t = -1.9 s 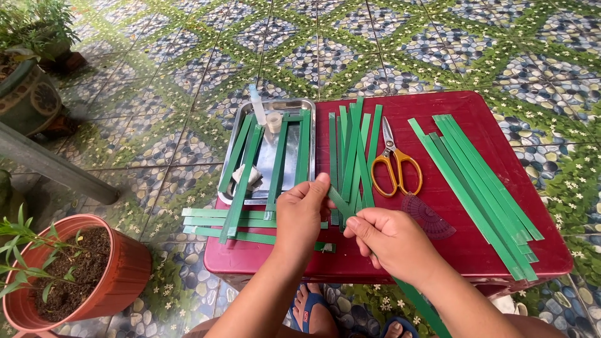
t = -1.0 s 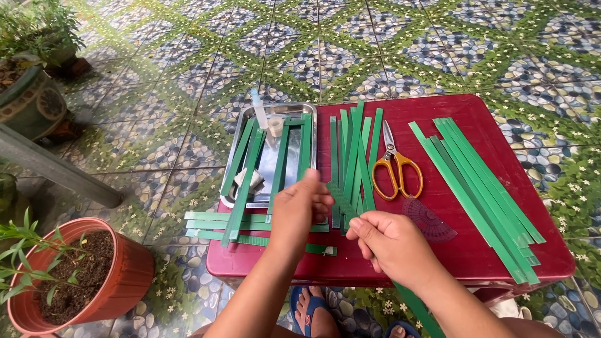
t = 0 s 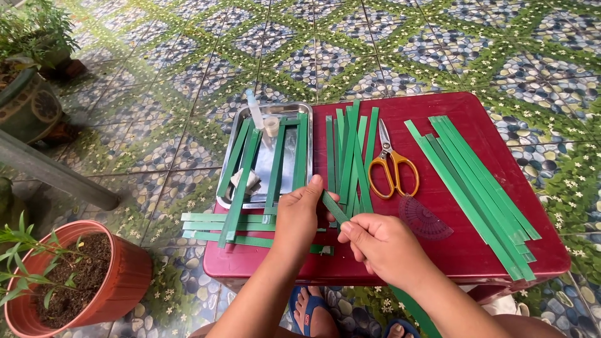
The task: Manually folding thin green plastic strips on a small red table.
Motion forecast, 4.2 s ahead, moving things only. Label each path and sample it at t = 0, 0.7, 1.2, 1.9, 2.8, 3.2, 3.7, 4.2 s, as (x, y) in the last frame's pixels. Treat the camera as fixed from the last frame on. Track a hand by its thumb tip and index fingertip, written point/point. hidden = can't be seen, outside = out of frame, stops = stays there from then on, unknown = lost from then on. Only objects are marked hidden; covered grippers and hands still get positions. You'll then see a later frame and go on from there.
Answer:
thin green plastic strip: (383, 268) (375, 261) (385, 262) (408, 198) (424, 213) (431, 220) (412, 219) (397, 209)
left hand: (318, 175)/(340, 199) (343, 192)/(324, 213) (334, 186)/(335, 189) (327, 193)/(316, 187) (352, 204)/(345, 205) (365, 211)/(359, 205) (339, 193)/(340, 195) (302, 170)/(319, 188)
right hand: (346, 224)/(342, 245) (350, 223)/(352, 249) (349, 224)/(348, 246) (394, 200)/(397, 195) (373, 209)/(376, 211) (371, 214)/(372, 214) (373, 213)/(372, 212) (393, 195)/(381, 190)

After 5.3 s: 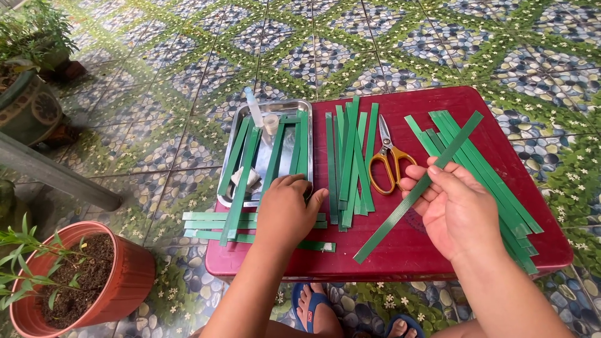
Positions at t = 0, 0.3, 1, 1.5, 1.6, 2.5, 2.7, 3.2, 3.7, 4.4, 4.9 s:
thin green plastic strip: (420, 186) (427, 177) (424, 164) (401, 251) (398, 256) (392, 265) (393, 262) (394, 267) (393, 267) stops
left hand: (325, 192)/(308, 190) (322, 180)/(325, 178) (346, 196)/(346, 193) (346, 194)/(348, 193) (345, 191)/(348, 193) (351, 193)/(348, 203) (350, 192)/(355, 195) (353, 194)/(345, 210) (349, 193)/(352, 199) (347, 188)/(357, 200) (351, 193)/(356, 198)
right hand: (430, 170)/(429, 161) (437, 165)/(442, 161) (368, 217)/(382, 242) (362, 213)/(372, 237) (358, 211)/(364, 237) (362, 204)/(341, 230) (361, 203)/(345, 227) (352, 218)/(346, 233) (356, 213)/(347, 228) (358, 204)/(346, 228) (355, 210)/(348, 227)

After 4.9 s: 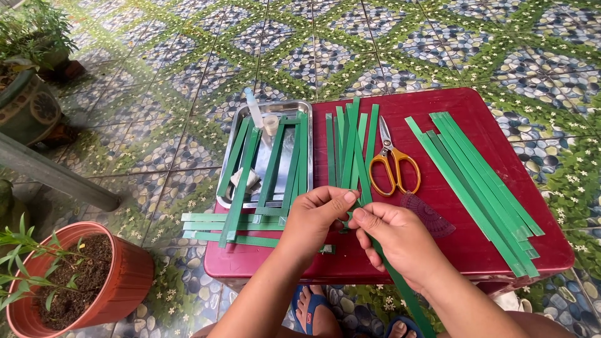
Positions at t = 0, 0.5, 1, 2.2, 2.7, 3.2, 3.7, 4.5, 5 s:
left hand: (352, 195)/(357, 199) (351, 196)/(358, 199) (350, 198)/(351, 204) (349, 197)/(359, 200) (350, 194)/(361, 199) (353, 197)/(350, 208) (348, 195)/(364, 199) (353, 196)/(344, 197) (353, 194)/(343, 205)
right hand: (356, 211)/(349, 229) (359, 209)/(356, 231) (362, 206)/(358, 230) (359, 211)/(360, 236) (358, 208)/(340, 235) (355, 213)/(343, 235) (357, 210)/(343, 240) (355, 212)/(342, 233) (357, 212)/(343, 232)

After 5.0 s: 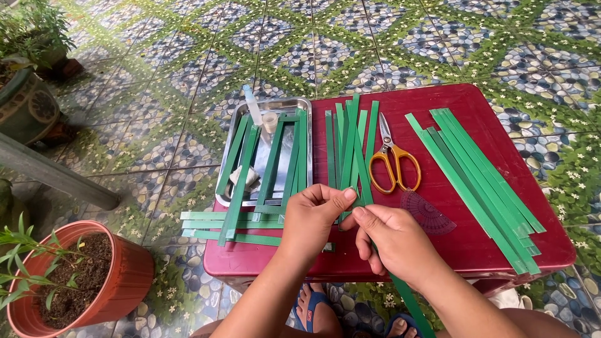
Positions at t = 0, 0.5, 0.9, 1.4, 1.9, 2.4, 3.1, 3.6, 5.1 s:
left hand: (352, 191)/(343, 203) (352, 191)/(344, 201) (352, 192)/(352, 197) (344, 188)/(346, 198) (348, 187)/(359, 188) (349, 188)/(346, 203) (346, 189)/(353, 201) (349, 192)/(345, 206) (354, 198)/(355, 200)
right hand: (356, 209)/(343, 230) (361, 201)/(356, 236) (352, 209)/(356, 231) (361, 200)/(345, 225) (354, 208)/(350, 224) (358, 203)/(345, 229) (356, 208)/(349, 234) (361, 203)/(342, 234) (362, 202)/(353, 240)

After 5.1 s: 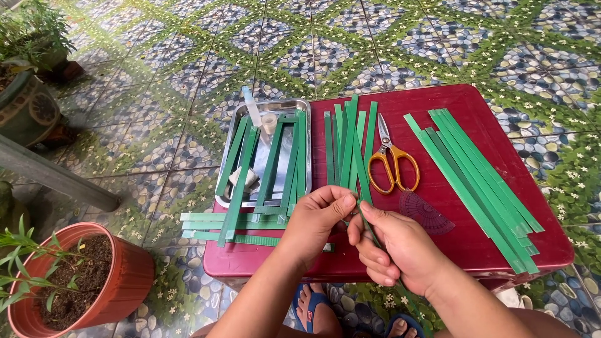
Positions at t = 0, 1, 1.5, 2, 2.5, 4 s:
thin green plastic strip: (394, 269) (386, 268) (385, 268) (388, 268) (390, 267) (413, 267)
left hand: (353, 199)/(354, 201) (346, 190)/(360, 194) (356, 197)/(347, 209) (350, 193)/(362, 195) (346, 192)/(349, 199) (344, 205)/(348, 220)
right hand: (361, 202)/(352, 240) (356, 205)/(342, 237) (355, 208)/(342, 240) (357, 207)/(341, 238) (363, 203)/(348, 235) (356, 221)/(353, 252)

